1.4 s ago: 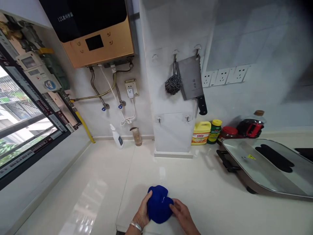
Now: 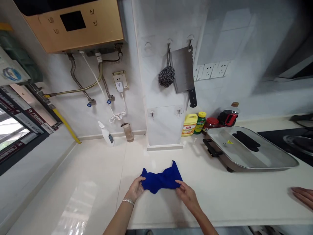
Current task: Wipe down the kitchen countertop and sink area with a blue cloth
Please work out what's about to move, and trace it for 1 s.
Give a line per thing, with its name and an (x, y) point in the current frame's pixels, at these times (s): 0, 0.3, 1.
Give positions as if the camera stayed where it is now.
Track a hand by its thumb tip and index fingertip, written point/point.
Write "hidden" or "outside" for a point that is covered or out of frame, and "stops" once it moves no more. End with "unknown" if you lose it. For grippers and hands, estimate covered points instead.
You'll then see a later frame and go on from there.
left hand: (148, 178)/(147, 178) (142, 172)/(137, 166) (142, 164)/(142, 157)
right hand: (178, 190)/(176, 182) (177, 185)/(176, 185) (180, 167)/(186, 179)

